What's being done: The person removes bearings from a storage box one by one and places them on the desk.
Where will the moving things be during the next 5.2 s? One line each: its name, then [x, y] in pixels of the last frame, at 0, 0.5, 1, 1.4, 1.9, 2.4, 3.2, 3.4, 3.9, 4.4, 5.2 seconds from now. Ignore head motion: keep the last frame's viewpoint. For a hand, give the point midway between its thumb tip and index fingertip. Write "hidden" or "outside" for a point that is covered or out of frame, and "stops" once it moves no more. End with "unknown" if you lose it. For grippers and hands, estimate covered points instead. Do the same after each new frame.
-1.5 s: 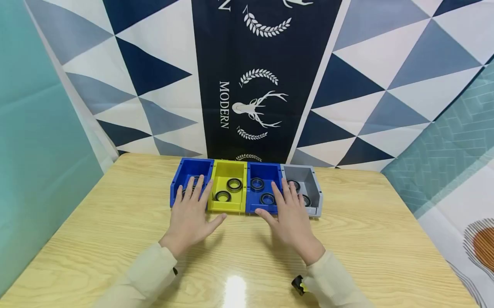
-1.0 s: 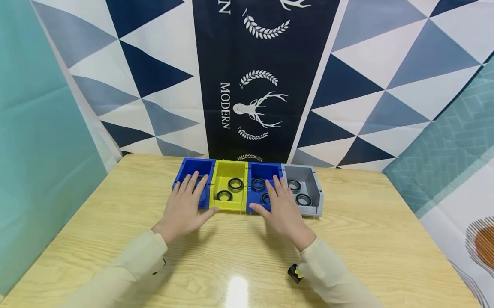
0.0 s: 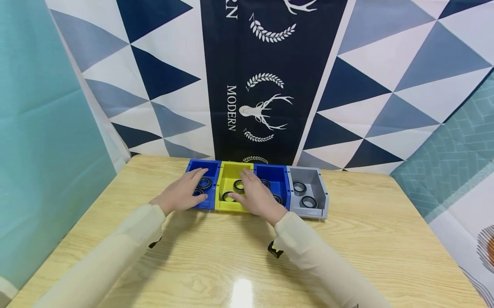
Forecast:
left hand: [215, 182] [210, 184] [209, 186] [209, 186] [211, 190] [209, 193] [208, 195] [208, 195] [212, 195] [215, 196] [217, 194]
right hand: [242, 183] [230, 177] [222, 183] stops

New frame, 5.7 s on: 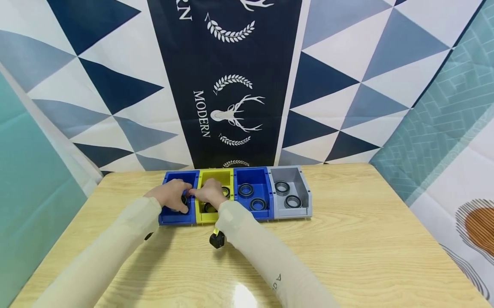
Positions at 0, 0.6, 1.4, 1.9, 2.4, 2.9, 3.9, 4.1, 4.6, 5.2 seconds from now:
black ring bearing: [184, 200] [177, 201] [167, 228] [156, 235] [143, 236] [141, 235] [140, 235] [135, 241] stops
left hand: [197, 201] [187, 208] [180, 232] [172, 238] [160, 241] [157, 239] [159, 228] [157, 217] [174, 190] [197, 187]

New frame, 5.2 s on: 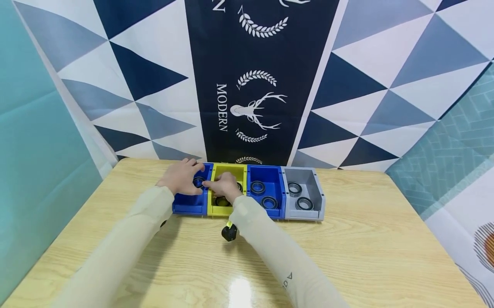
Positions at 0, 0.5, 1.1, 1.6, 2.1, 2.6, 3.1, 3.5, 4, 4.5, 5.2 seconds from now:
black ring bearing: [198, 181] [201, 182] [201, 182] [201, 181] [199, 188] [198, 186] [194, 187] [189, 192] [181, 206] [175, 223] [171, 232]
left hand: [211, 181] [212, 182] [213, 183] [211, 184] [212, 189] [212, 189] [208, 192] [204, 195] [197, 207] [192, 226] [187, 236]

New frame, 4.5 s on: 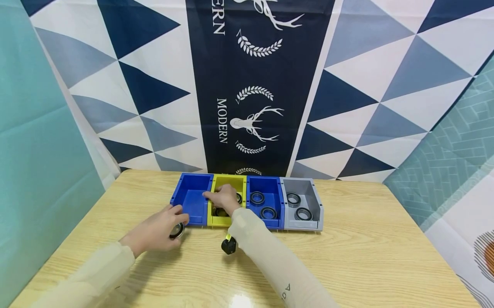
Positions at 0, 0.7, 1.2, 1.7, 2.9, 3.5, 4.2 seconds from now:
black ring bearing: [176, 230] [172, 239] [172, 239] [172, 235] [172, 242] stops
left hand: [192, 233] [187, 243] [188, 241] [187, 229] [234, 202] [238, 206] [233, 213]
right hand: [215, 196] [215, 195] [214, 196] [216, 193] [253, 194] stops

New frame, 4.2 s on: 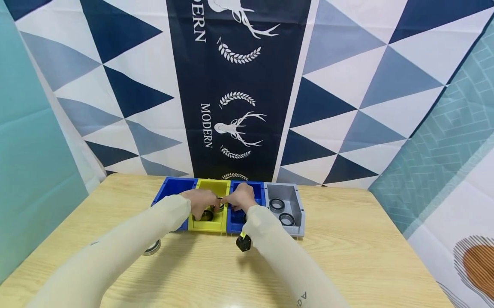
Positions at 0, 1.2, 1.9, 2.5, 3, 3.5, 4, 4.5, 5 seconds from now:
black ring bearing: [206, 215] [208, 213] [206, 201] [202, 209] [189, 222] [180, 235] [177, 240] [176, 244] [174, 245]
left hand: [215, 217] [218, 218] [220, 205] [214, 212] [202, 225] [194, 240] [189, 246] [187, 249] [186, 251]

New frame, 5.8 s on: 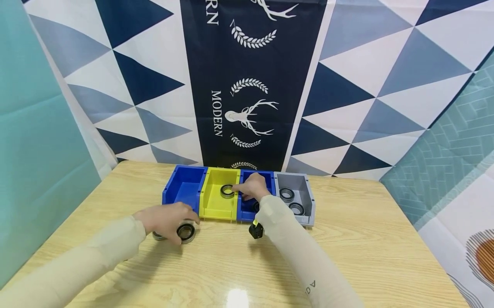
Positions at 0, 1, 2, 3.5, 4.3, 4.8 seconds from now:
black ring bearing: [228, 191] [228, 191] [225, 194] [223, 196] [211, 210] [219, 224]
left hand: [197, 233] [235, 194] [238, 197] [237, 197] [235, 208] [230, 231]

